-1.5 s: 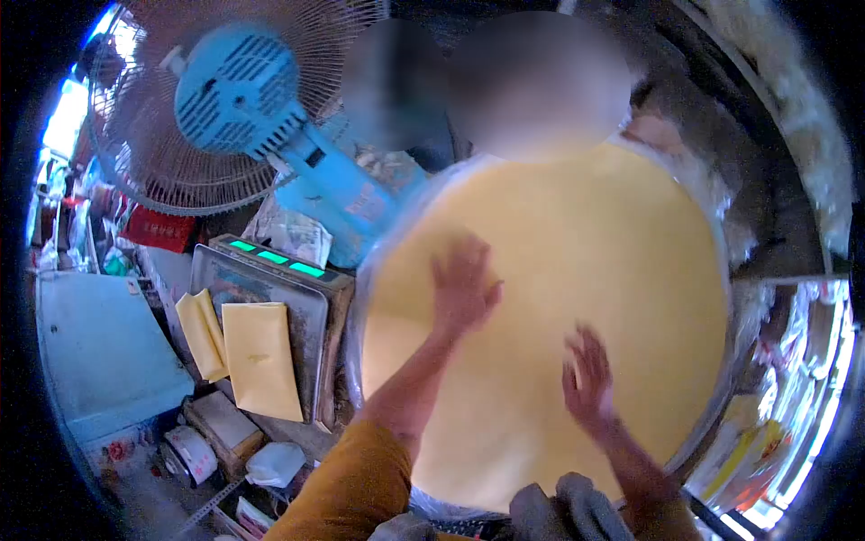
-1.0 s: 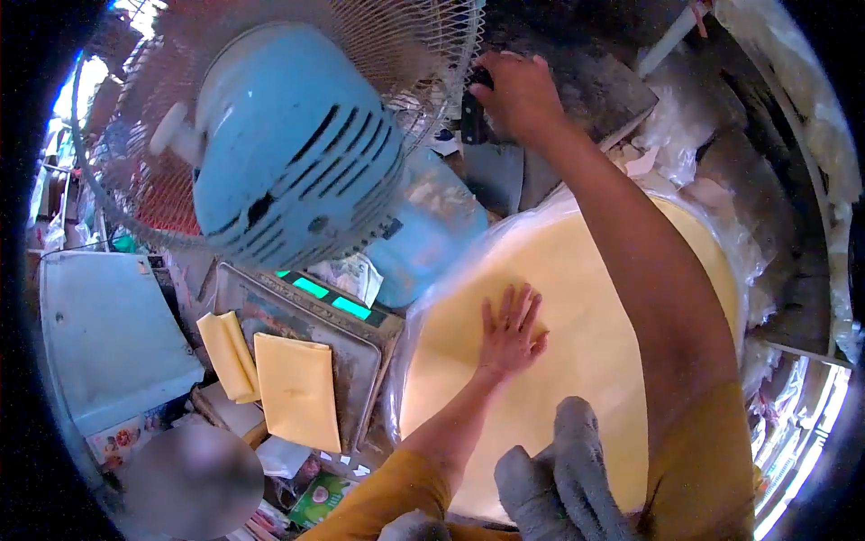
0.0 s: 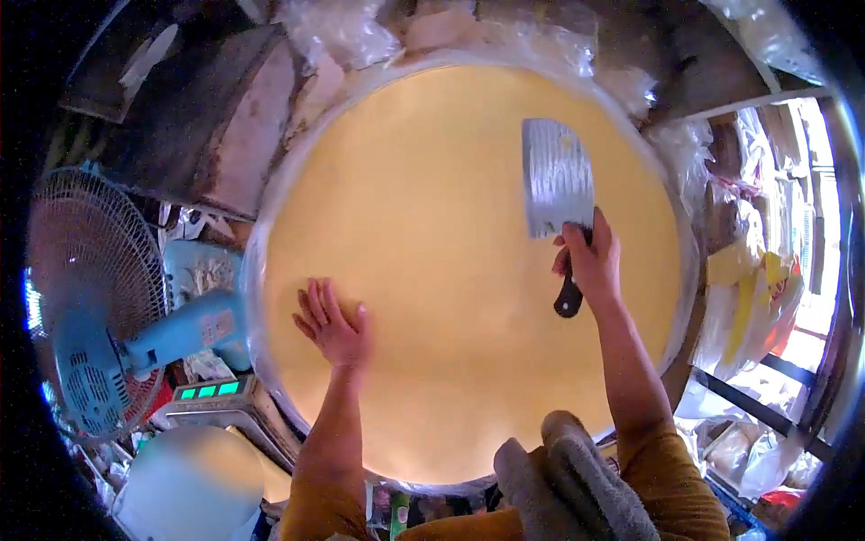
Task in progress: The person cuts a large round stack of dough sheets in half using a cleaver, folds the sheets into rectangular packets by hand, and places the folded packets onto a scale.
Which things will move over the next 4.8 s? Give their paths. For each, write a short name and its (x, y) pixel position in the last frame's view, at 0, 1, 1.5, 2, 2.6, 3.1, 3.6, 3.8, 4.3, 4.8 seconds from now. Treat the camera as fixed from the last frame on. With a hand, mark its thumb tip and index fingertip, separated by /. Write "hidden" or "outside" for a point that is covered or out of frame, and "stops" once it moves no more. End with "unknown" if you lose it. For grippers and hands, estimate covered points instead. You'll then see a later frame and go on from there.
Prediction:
steel cleaver with black handle: (561, 196) (543, 137) (535, 111) (537, 102) (532, 101) (528, 97) (531, 101) (532, 111) stops
right hand: (567, 222)/(570, 226) (543, 140)/(549, 150) (534, 115)/(543, 119) (537, 101)/(547, 107) (531, 115)/(542, 117) (517, 111)/(529, 110) (526, 117)/(540, 117) (526, 124)/(540, 125) (527, 124)/(539, 128) (527, 132)/(540, 136)

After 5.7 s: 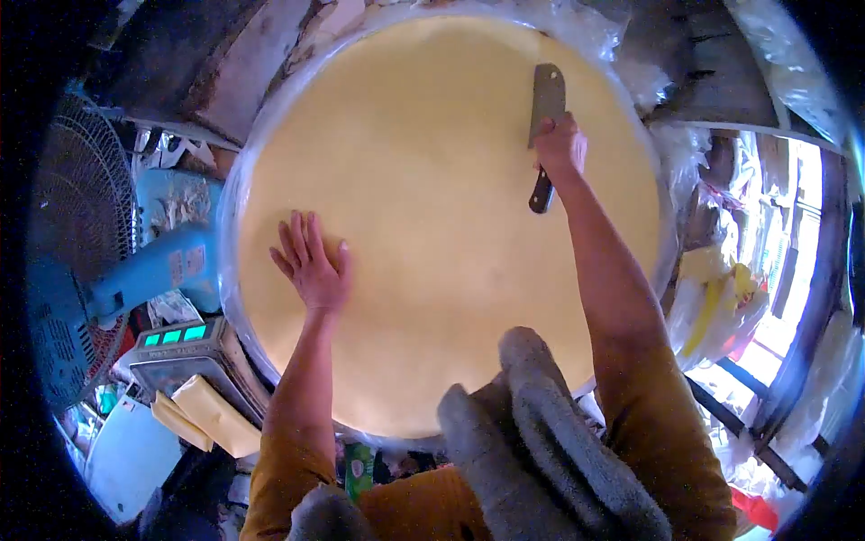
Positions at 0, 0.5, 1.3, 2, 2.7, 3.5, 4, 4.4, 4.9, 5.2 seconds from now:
steel cleaver with black handle: (547, 111) (543, 161) (539, 181) (538, 162) (531, 218) (526, 238) (521, 251) (515, 280) (514, 282) (507, 288)
right hand: (539, 128)/(550, 133) (542, 175)/(552, 177) (537, 199)/(545, 202) (528, 180)/(539, 182) (529, 229)/(539, 232) (521, 253)/(529, 255) (507, 268)/(519, 270) (510, 290)/(520, 290) (510, 291)/(517, 295) (499, 298)/(510, 297)

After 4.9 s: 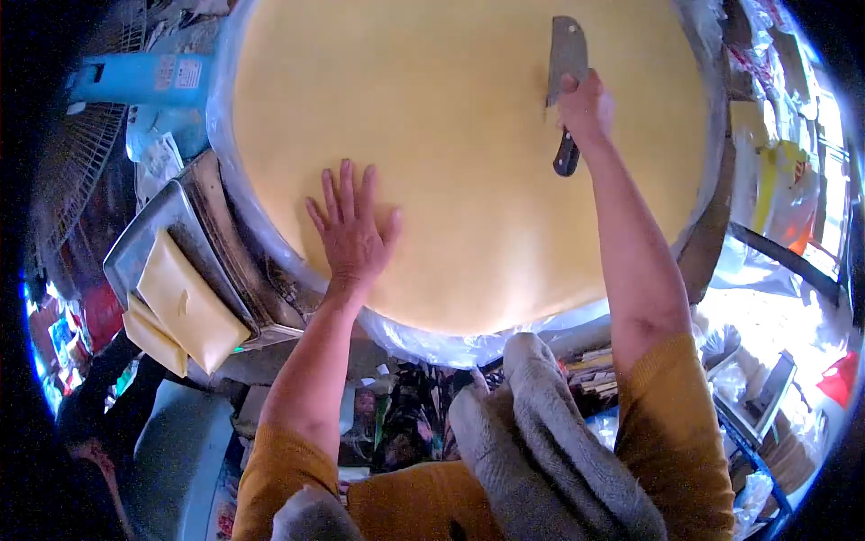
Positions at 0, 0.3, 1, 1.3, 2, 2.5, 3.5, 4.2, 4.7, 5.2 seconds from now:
steel cleaver with black handle: (568, 68) (561, 82) (562, 160) (560, 143) (550, 230) (546, 253) (542, 288) (536, 298) (534, 303) (535, 316)
left hand: (392, 211)/(368, 168) (392, 210)/(368, 168) (397, 212)/(374, 171) (397, 218)/(374, 178) (396, 212)/(373, 176) (398, 215)/(378, 180) (398, 206)/(378, 171) (401, 209)/(382, 174) (399, 212)/(378, 176) (396, 315)/(382, 310)
right hand: (565, 78)/(574, 89) (553, 93)/(565, 99) (563, 175)/(572, 179) (559, 169)/(570, 171) (546, 246)/(559, 247) (544, 274)/(556, 275) (538, 308)/(549, 311) (530, 319)/(540, 322) (521, 325)/(531, 322) (532, 339)/(540, 339)

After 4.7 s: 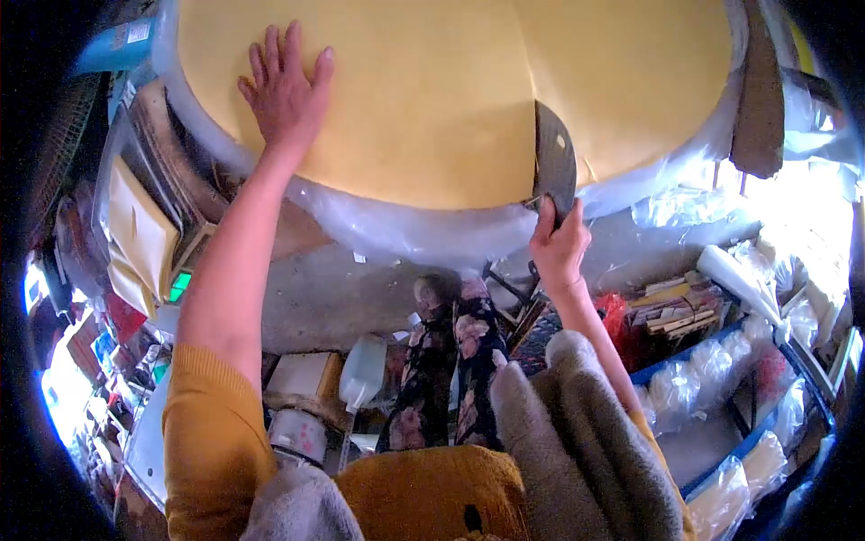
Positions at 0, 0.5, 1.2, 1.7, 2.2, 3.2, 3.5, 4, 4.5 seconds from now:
steel cleaver with black handle: (554, 162) (556, 173) (573, 171) (562, 168) (552, 174) (577, 186) (592, 129) outside outside
large stack of yellow dough sheets: (426, 65) (426, 65) outside outside (385, 19) outside outside outside outside
left hand: (328, 58)/(292, 25) (346, 191)/(332, 190) (394, 151)/(390, 154) (411, 159)/(384, 163) (494, 175)/(463, 161) (260, 153)/(317, 124) (225, 212)/(291, 162) (290, 238)/(367, 200) outside
right hand: (541, 197)/(557, 195) (558, 210)/(573, 215) (580, 211)/(593, 214) (564, 213)/(577, 215) (552, 219)/(569, 213) (581, 233)/(591, 229) (607, 169)/(621, 165) outside outside

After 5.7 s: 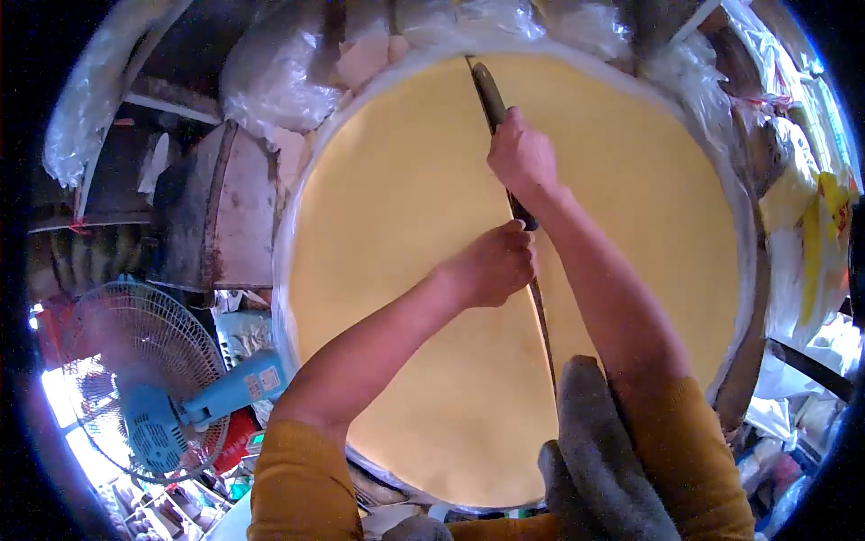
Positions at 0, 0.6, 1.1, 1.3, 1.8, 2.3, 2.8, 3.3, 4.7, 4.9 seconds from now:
steel cleaver with black handle: (493, 108) (484, 100) (484, 112) (476, 92) (481, 117) (482, 112) (482, 106) (496, 111) (531, 184) (602, 230)
large stack of yellow dough sheets: (419, 257) (416, 266) (416, 264) (417, 269) (422, 277) (413, 271) (409, 271) (393, 267) (387, 278) (431, 342)
left hand: (503, 276)/(514, 265) (511, 284)/(512, 276) (506, 278)/(506, 272) (512, 283)/(509, 279) (512, 304)/(514, 301) (500, 303)/(503, 295) (493, 310)/(496, 304) (473, 322)/(482, 309) (476, 322)/(485, 316) (498, 311)/(541, 279)
right hand: (500, 133)/(510, 130) (496, 123)/(505, 115) (490, 127)/(501, 125) (486, 111)/(498, 110) (494, 144)/(505, 132) (491, 138)/(502, 130) (493, 131)/(504, 123) (505, 123)/(519, 126) (522, 198)/(529, 197) (607, 239)/(608, 247)

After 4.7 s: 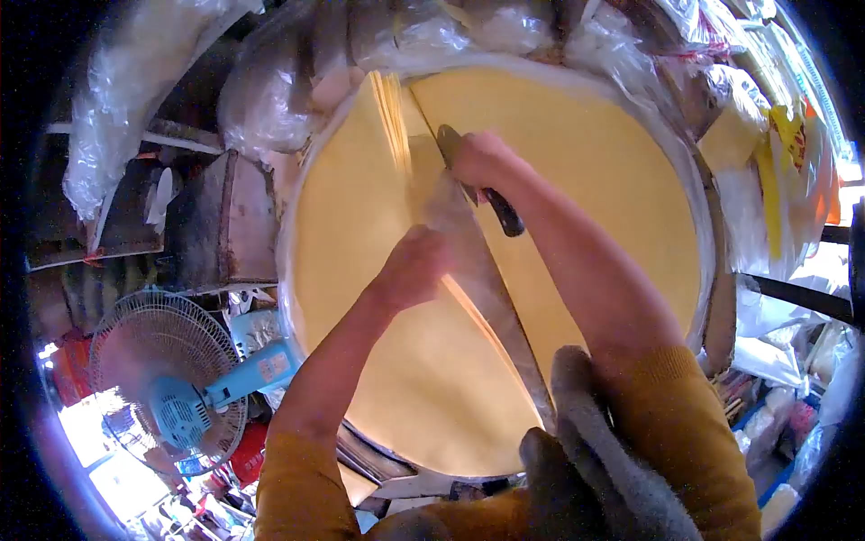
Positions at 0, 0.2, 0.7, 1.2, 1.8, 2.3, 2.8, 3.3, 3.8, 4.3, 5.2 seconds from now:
steel cleaver with black handle: (459, 162) (515, 184) (429, 293) (231, 379) (215, 365) hidden hidden hidden hidden hidden hidden
large stack of yellow dough sheets: (372, 264) (417, 318) stops
left hand: (435, 276)/(440, 269) (454, 267)/(481, 234) (467, 301)/(451, 268) (431, 402)/(405, 388) (430, 403)/(405, 388) (435, 397)/(409, 385) (437, 395)/(413, 382) (434, 397)/(411, 383) (433, 398)/(411, 384) (435, 401)/(413, 390) (465, 460)/(453, 459)
right hand: (456, 174)/(465, 174) (527, 192)/(532, 200) (478, 317)/(480, 291) (248, 357)/(240, 339) (247, 356)/(239, 346) (581, 445)/(582, 442) (663, 373)/(661, 371) (637, 382)/(635, 378) (615, 384)/(613, 380) (631, 380)/(629, 372) (622, 428)/(620, 420)

